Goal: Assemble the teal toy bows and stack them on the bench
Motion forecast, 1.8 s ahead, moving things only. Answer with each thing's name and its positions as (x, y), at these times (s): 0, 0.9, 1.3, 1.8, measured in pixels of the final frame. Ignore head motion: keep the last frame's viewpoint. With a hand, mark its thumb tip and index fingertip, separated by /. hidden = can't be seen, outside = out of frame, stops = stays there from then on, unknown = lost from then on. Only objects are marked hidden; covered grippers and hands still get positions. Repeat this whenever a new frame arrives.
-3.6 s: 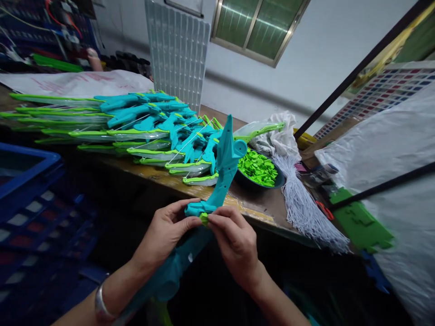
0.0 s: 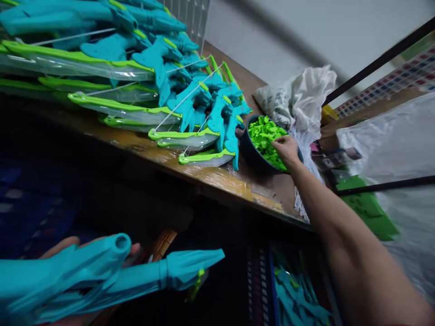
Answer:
teal toy bow with green limbs: hidden (101, 276) (137, 256) (153, 269)
small green plastic cap: hidden hidden (247, 159) (148, 321)
right hand: (272, 142)/(273, 143) (284, 140)/(286, 144) (243, 166)/(241, 162) (159, 311)/(134, 319)

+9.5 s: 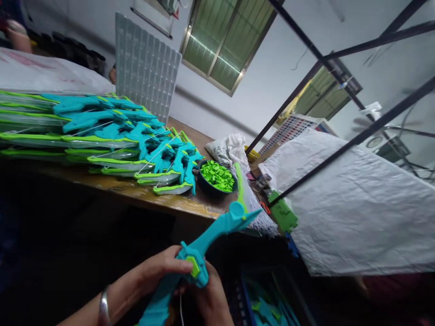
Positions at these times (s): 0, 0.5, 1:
teal toy bow with green limbs: (190, 263) (165, 239) (130, 206)
small green plastic cap: (193, 266) (169, 235) (139, 195)
white bowstring: hidden (207, 252) (232, 264)

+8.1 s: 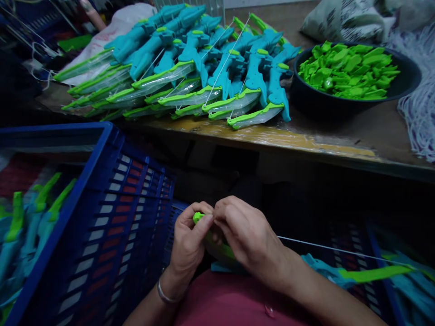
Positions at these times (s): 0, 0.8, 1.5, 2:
teal toy bow with green limbs: (307, 266) (301, 261) (298, 261) (290, 267)
white bowstring: (313, 244) (307, 239) (304, 237) (309, 238)
left hand: (212, 214)/(211, 220) (212, 208)/(215, 217) stops
right hand: (220, 220)/(216, 230) (219, 215)/(216, 218) (215, 219)/(211, 214) (235, 223)/(237, 235)

